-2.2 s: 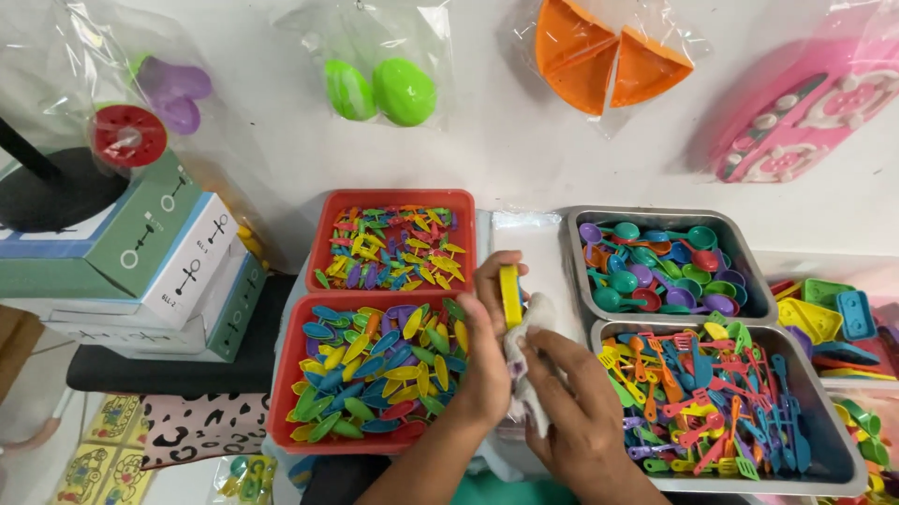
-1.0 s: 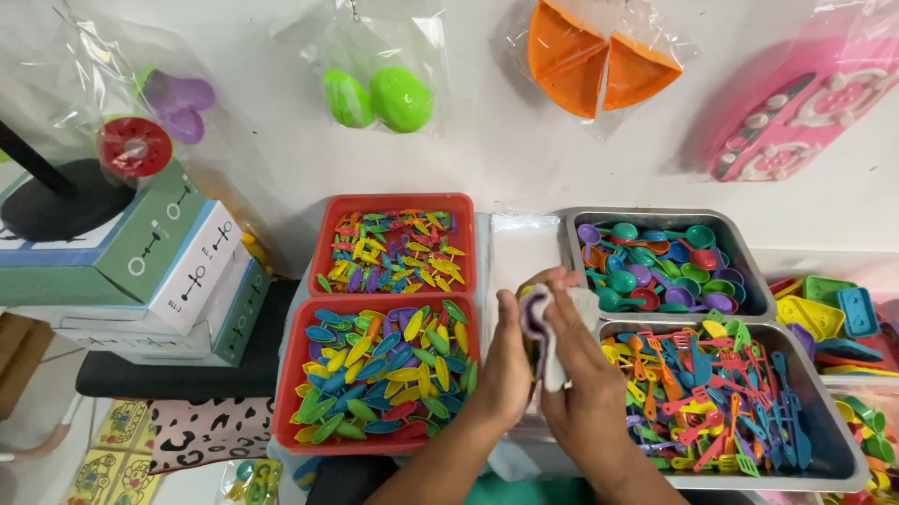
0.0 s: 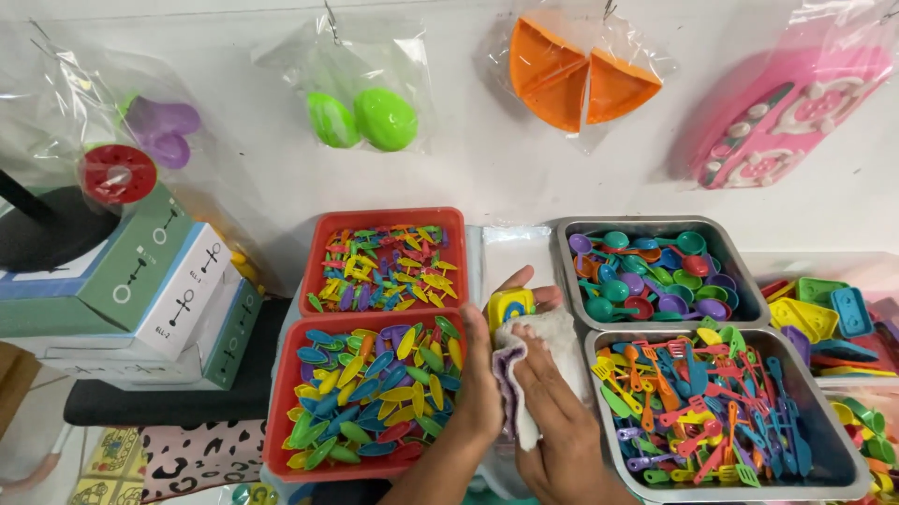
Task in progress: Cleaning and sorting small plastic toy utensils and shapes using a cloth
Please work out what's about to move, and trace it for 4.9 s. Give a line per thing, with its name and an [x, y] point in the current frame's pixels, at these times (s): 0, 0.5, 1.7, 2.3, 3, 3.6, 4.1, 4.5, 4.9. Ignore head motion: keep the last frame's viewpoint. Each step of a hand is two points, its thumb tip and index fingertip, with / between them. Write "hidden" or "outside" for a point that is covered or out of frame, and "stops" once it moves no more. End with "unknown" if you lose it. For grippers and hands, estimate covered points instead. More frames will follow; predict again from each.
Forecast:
yellow toy stove with blue burners: [511, 311] hidden [485, 315] [539, 318] [524, 335] [521, 302] [486, 310] [534, 338] [512, 331]
white and purple cloth: [531, 365] [551, 347] [516, 380] [532, 368] [559, 344] [548, 332] [497, 373] [568, 333] [535, 339]
left hand: [465, 310]/[534, 269] [516, 320]/[557, 294] [430, 293]/[487, 254] [505, 305]/[568, 294] [502, 304]/[542, 270] [507, 300]/[542, 272] [427, 301]/[501, 266] [554, 331]/[574, 315] [489, 301]/[522, 270]
right hand: [525, 420]/[514, 359] [548, 380]/[537, 325] [521, 409]/[512, 363] [540, 391]/[532, 343] [565, 380]/[554, 336] [544, 384]/[535, 324] [498, 431]/[492, 384] [560, 358]/[557, 310] [536, 383]/[523, 332]

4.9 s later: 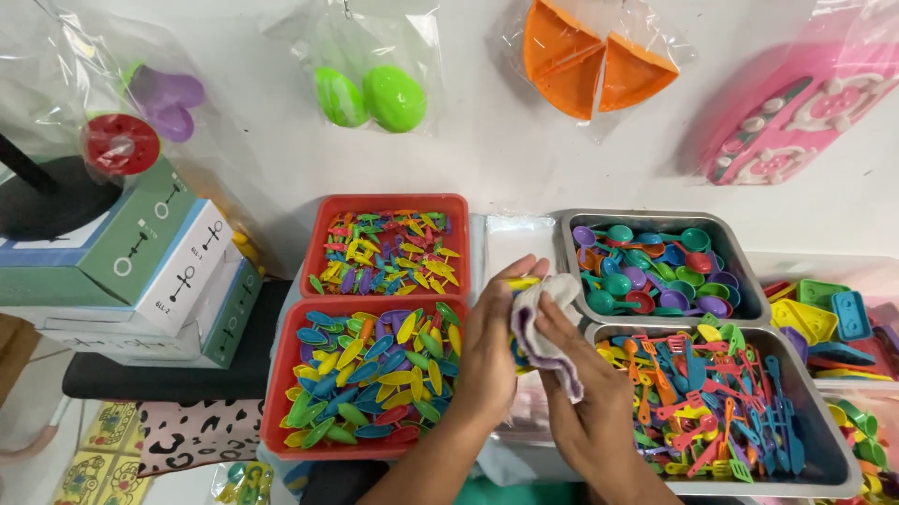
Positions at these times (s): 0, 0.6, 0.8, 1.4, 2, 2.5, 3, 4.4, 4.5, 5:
yellow toy stove with blue burners: [518, 320] [546, 337] [532, 322] [489, 298] [494, 289] [484, 297] [531, 362] [471, 296] [495, 291] [475, 291]
white and purple cloth: [542, 328] [564, 320] [570, 317] [485, 372] [508, 349] [527, 377] [566, 341] [499, 351] [506, 337] [513, 338]
left hand: [498, 288]/[531, 259] [547, 336]/[571, 324] [546, 312]/[560, 285] [429, 279]/[492, 264] [455, 287]/[512, 245] [446, 268]/[504, 231] [502, 292]/[567, 283] [435, 267]/[467, 254] [451, 274]/[515, 259] [457, 273]/[510, 244]
right hand: [540, 373]/[530, 320] [550, 356]/[553, 296] [556, 343]/[555, 310] [490, 428]/[481, 370] [510, 393]/[496, 340] [552, 397]/[518, 364] [570, 329]/[606, 320] [516, 402]/[487, 356] [514, 396]/[498, 343] [527, 388]/[510, 338]

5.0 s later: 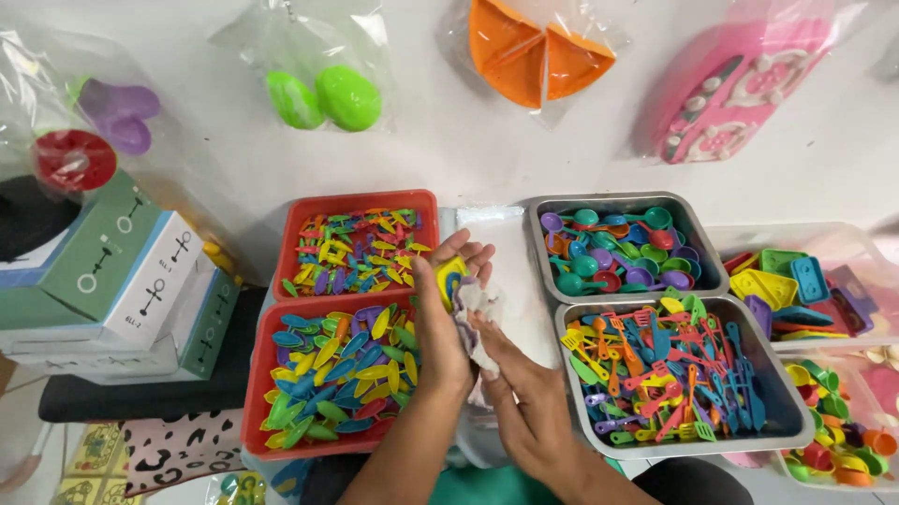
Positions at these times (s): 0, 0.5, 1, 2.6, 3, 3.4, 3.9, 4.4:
yellow toy stove with blue burners: [451, 285] [466, 288] [491, 250] [483, 259] stops
white and purple cloth: [476, 325] [539, 338] [747, 322] hidden [477, 284] [553, 302] [474, 315] [484, 331]
small yellow toy pot: hidden hidden hidden hidden [834, 412] [687, 312] [503, 310] [523, 312]
left hand: [418, 267]/[472, 235] [494, 267]/[489, 231] [539, 246]/[511, 208] unknown
right hand: [492, 373]/[474, 326] [572, 350]/[541, 325] [772, 295]/[761, 290] [820, 386]/[829, 381] [843, 428]/[858, 417] [698, 325]/[680, 295] [496, 342]/[517, 292] [520, 338]/[533, 288]

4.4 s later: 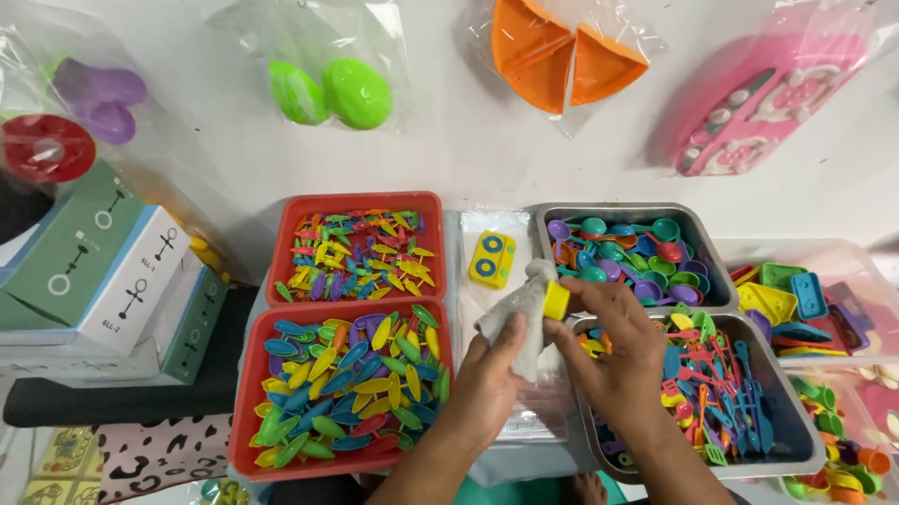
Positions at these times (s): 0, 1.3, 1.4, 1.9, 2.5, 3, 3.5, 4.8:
white and purple cloth: [518, 317] [555, 309] [557, 307] [560, 303] [554, 299] [550, 302] [516, 317] [552, 309]
small yellow toy pot: [556, 300] [587, 303] [591, 296] [591, 296] [590, 294] [589, 296] [545, 312] [586, 287]
left hand: [519, 319]/[541, 295] [573, 336]/[572, 308] [575, 339]/[581, 311] [571, 331]/[544, 275] [554, 320]/[556, 274] [548, 317]/[560, 281] [497, 289]/[530, 281] [526, 311]/[558, 289]
right hand: [552, 325]/[567, 278] [590, 327]/[588, 283] [592, 323]/[590, 280] [589, 320]/[592, 273] [585, 320]/[593, 274] [579, 326]/[591, 278] [546, 327]/[548, 292] [573, 316]/[586, 272]

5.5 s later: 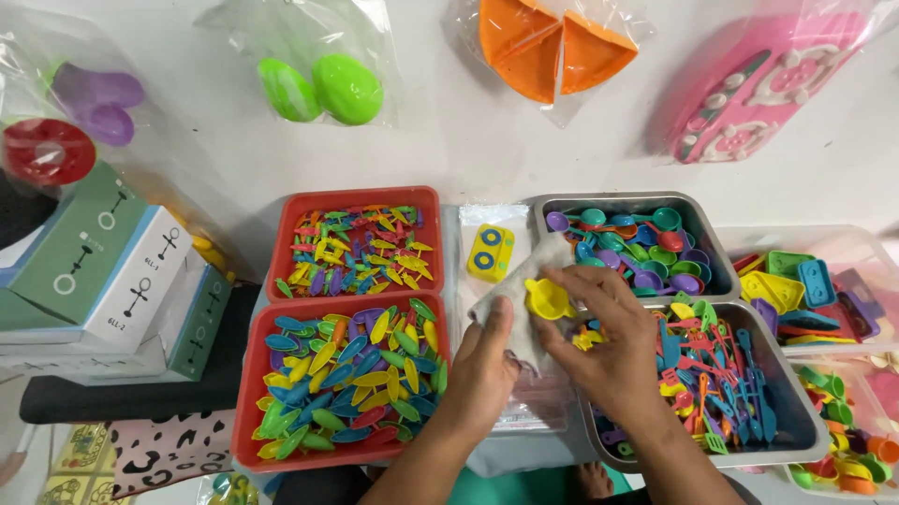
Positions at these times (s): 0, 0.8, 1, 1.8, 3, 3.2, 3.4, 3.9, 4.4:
white and purple cloth: [520, 302] [523, 297] [519, 289] [508, 339] [530, 347] [537, 336] [544, 337] [546, 335] [552, 328]
small yellow toy pot: [548, 299] [550, 279] [540, 294] [529, 327] [542, 319] [548, 319] [556, 317] [558, 318] [561, 327]
left hand: [491, 306]/[522, 304] [503, 313]/[529, 309] [502, 311]/[522, 308] [517, 348]/[505, 300] [506, 326]/[522, 298] [522, 333]/[546, 301] [537, 346]/[548, 290] [547, 353]/[548, 282] [536, 350]/[543, 279]
right hand: [541, 326]/[549, 268] [536, 310]/[556, 263] [531, 320]/[548, 271] [525, 355]/[524, 308] [544, 361]/[547, 287] [547, 363]/[557, 286] [552, 365]/[565, 282] [550, 370]/[566, 287] [560, 363]/[564, 290]

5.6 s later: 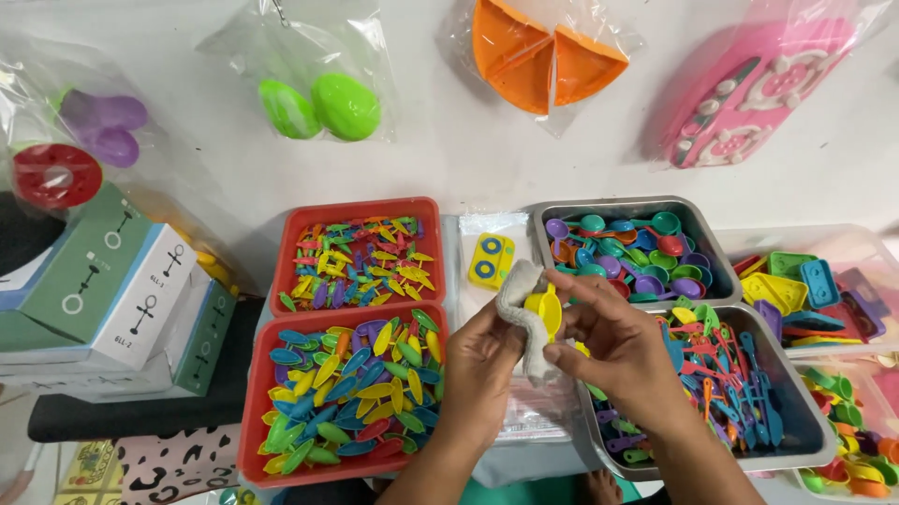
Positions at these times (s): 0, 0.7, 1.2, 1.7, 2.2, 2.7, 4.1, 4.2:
white and purple cloth: [523, 320] [541, 342] [523, 340] [529, 323] [510, 332] [516, 338] [519, 334] [509, 328]
left hand: [528, 332]/[532, 295] [540, 334]/[552, 322] [530, 325]/[521, 319] [530, 340]/[529, 293] [514, 328]/[508, 313] [523, 339]/[518, 294] [520, 331]/[514, 286] [519, 325]/[506, 279]
right hand: [547, 357]/[545, 276] [571, 372]/[532, 301] [558, 315]/[557, 296] [546, 336]/[546, 321] [530, 342]/[525, 298] [539, 333]/[536, 310] [539, 337]/[548, 296] [537, 343]/[540, 298]

